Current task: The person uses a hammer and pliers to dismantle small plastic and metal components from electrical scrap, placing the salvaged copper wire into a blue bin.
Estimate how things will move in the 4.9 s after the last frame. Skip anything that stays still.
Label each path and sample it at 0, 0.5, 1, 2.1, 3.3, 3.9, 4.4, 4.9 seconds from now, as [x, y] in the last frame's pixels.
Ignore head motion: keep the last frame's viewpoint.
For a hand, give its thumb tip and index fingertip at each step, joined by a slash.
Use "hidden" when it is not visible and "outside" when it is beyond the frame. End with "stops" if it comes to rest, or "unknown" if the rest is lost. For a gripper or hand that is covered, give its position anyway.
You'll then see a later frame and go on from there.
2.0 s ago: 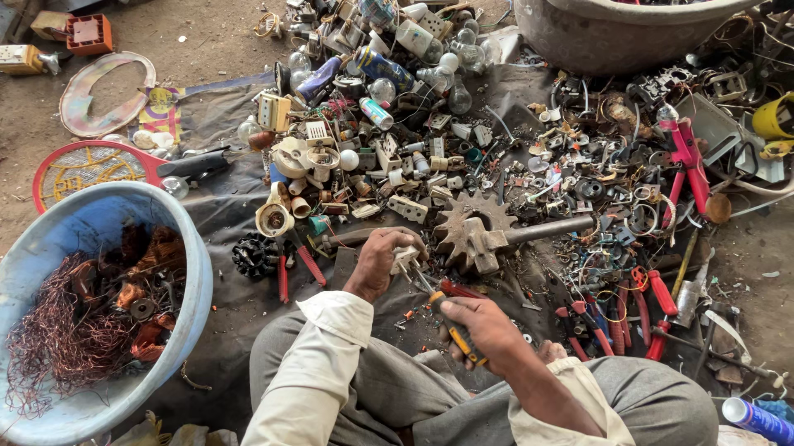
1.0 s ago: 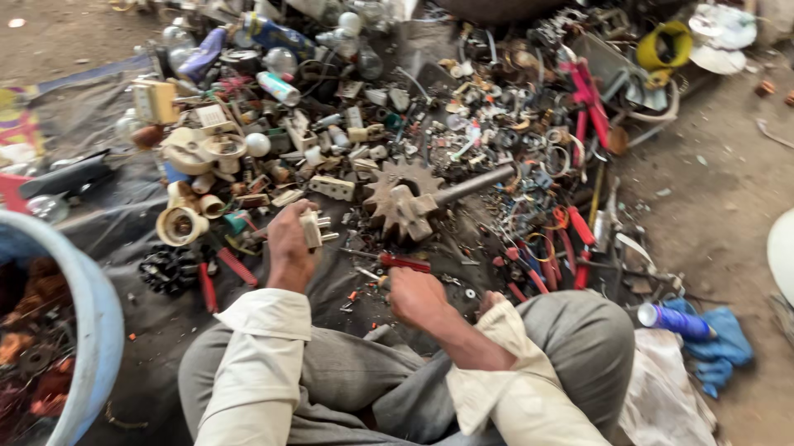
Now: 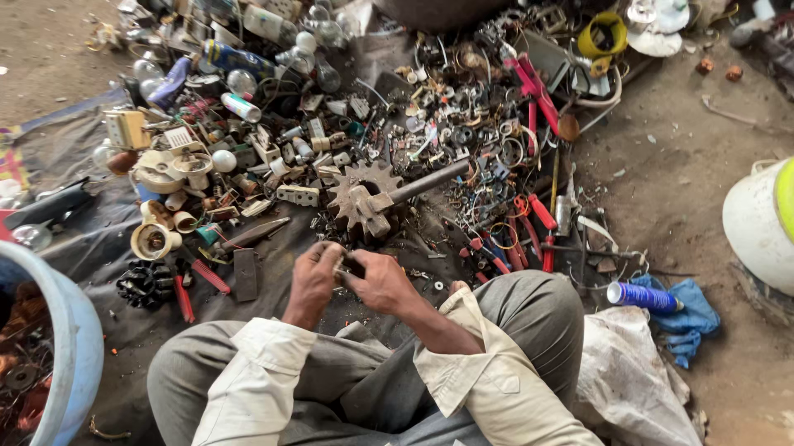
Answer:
white plug adapter: [336, 259] [347, 262] [376, 248] [359, 201] [361, 205] [272, 228] [307, 234] [285, 225]
red-handled screwdriver: [352, 266] [372, 265] [397, 259] [391, 255] stops
metal hammer: [392, 198] [392, 198] [392, 198] [430, 199] [410, 189] [414, 201] stops
left hand: [335, 246]/[345, 253] [329, 234]/[352, 236] [357, 238]/[371, 229] [356, 207]/[346, 193] [362, 210]/[354, 206] [272, 231]/[275, 226] [305, 240]/[309, 234] [282, 227]/[289, 224]
right hand: [341, 275]/[347, 265] [362, 264]/[357, 253] [389, 252]/[382, 244] [457, 204]/[455, 187] [421, 215]/[423, 230] [404, 230]/[420, 235] [437, 348]/[444, 350] [429, 339]/[436, 342]

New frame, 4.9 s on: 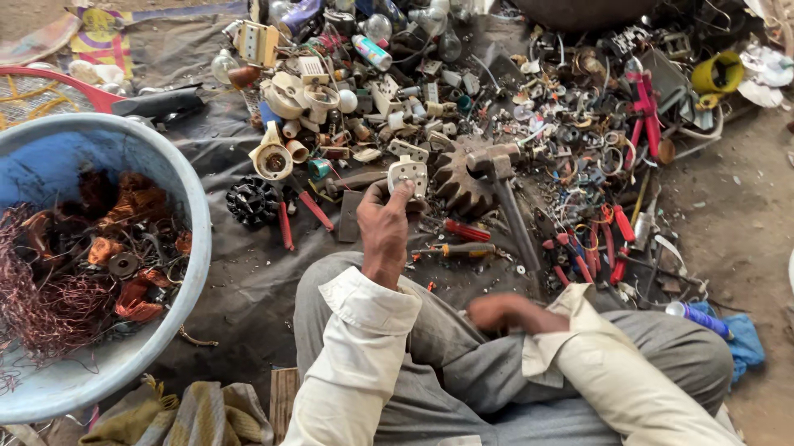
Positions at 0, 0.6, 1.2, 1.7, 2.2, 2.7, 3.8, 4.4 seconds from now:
white plug adapter: [407, 178] [499, 240] [418, 175] [449, 199] [447, 187] [428, 194] [426, 198] [413, 201]
left hand: [407, 180]/[408, 179] [503, 251]/[488, 234] [423, 183]/[409, 172] [452, 202]/[439, 194] [451, 198]/[440, 189] [433, 211]/[431, 183] [430, 209]/[431, 189] [419, 213]/[419, 191]
right hand: [470, 321]/[473, 326] [452, 296]/[450, 300] [522, 302]/[525, 297] [468, 325]/[478, 340] [452, 311]/[463, 338] [577, 263]/[576, 249] [573, 320]/[577, 304] [581, 225]/[592, 212]

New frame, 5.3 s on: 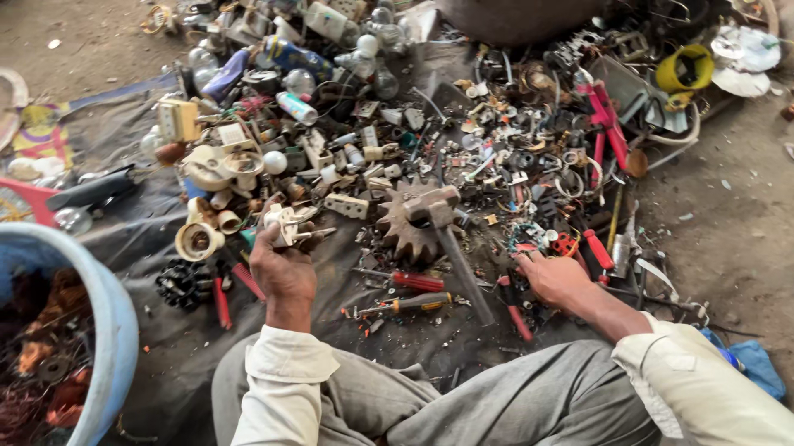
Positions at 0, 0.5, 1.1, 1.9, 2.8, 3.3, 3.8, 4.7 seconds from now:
white plug adapter: [284, 225] [298, 218] [300, 220] [334, 217] [229, 230] [270, 230] [297, 220] [360, 259]
red and black pliers: [514, 273] [586, 238] [548, 259] stops
left hand: [274, 226]/[273, 199] [282, 219]/[283, 194] [285, 215]/[288, 200] [334, 217]/[330, 204] [223, 222]/[223, 213] [263, 224]/[256, 215] [293, 215]/[290, 204] [350, 237]/[368, 235]
right hand: [523, 275]/[515, 252] [593, 237]/[610, 222] [467, 289]/[466, 274] [421, 307]/[427, 287] [390, 312]/[384, 292] [351, 343]/[305, 340] [339, 364]/[313, 346] [398, 299]/[397, 299]

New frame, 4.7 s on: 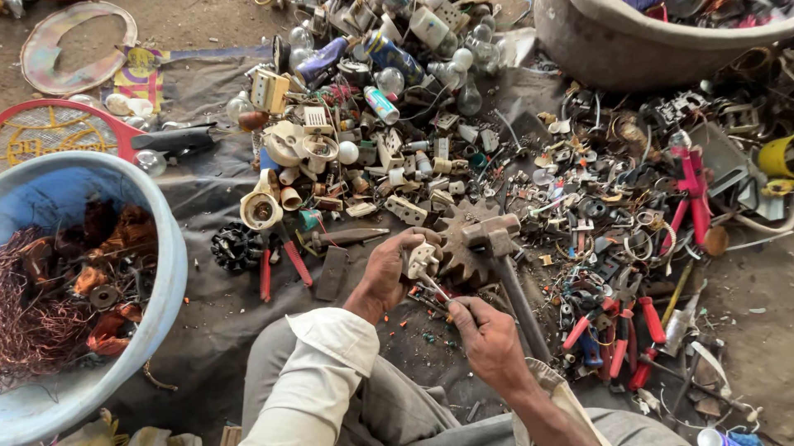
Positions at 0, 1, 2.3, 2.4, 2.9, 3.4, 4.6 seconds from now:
white plug adapter: [423, 260] [434, 271] [439, 285] [440, 287] [442, 283] [440, 291] [435, 284]
green-handled screwdriver: [447, 299] [445, 302] [449, 308] [447, 309] [463, 323] [464, 322] [453, 306]
left hand: [419, 236]/[436, 238] [434, 251]/[446, 259] [444, 267]/[451, 273] [445, 267]/[452, 273] [445, 265]/[454, 271] [445, 267]/[451, 278] [436, 258]/[441, 268]
right hand: [453, 308]/[450, 307] [452, 301]/[439, 307] [454, 307]/[449, 316] [447, 314]/[443, 323] [446, 317]/[440, 321] [459, 309]/[454, 316] [450, 315]/[447, 290]

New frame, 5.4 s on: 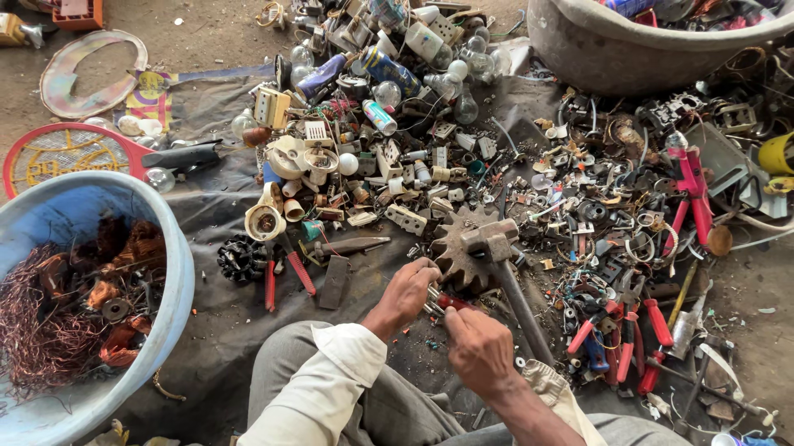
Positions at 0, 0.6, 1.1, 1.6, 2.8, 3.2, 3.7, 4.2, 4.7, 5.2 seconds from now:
white plug adapter: [431, 295] [433, 295] [432, 295] [429, 290] [419, 257] [415, 270] [422, 279] [429, 288] stops
green-handled screwdriver: [447, 313] [449, 318] [452, 317] [458, 314] [472, 295] [444, 303] [442, 305] [448, 310] [451, 312] [451, 318]
left hand: [432, 269]/[436, 278] [433, 271]/[437, 276] [433, 265]/[437, 271] [431, 263]/[435, 272] [426, 255]/[422, 243] [416, 240]/[425, 251] [425, 253]/[432, 261] [434, 266]/[439, 271] [439, 269]/[444, 277] [434, 264]/[438, 270]
right hand: [456, 320]/[449, 312] [445, 321]/[447, 313] [448, 318]/[453, 321] [449, 312]/[457, 309] [464, 299]/[469, 291] [446, 308]/[436, 307] [448, 307]/[434, 307] [443, 309]/[437, 300] [453, 309]/[449, 318] [451, 312]/[453, 312]

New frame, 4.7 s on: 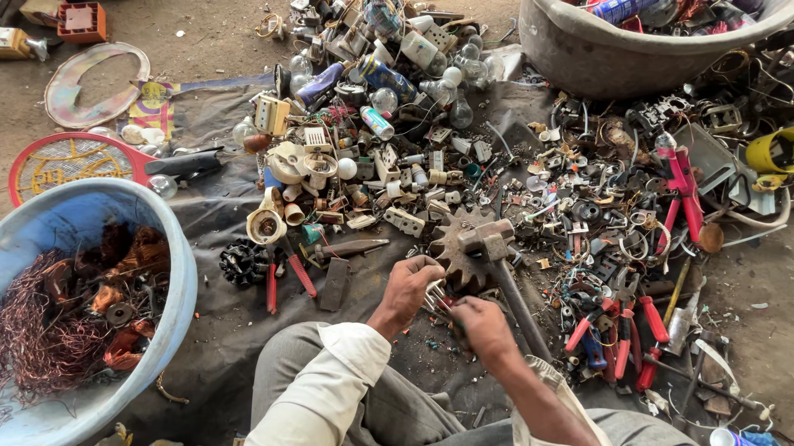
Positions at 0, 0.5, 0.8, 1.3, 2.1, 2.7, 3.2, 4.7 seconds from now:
right hand: [454, 309]/[450, 318] [452, 312]/[454, 311] [456, 310]/[456, 313] [453, 305]/[459, 303] [454, 320]/[455, 322] [456, 309]/[462, 303] [451, 314]/[456, 312] [453, 310]/[462, 314]

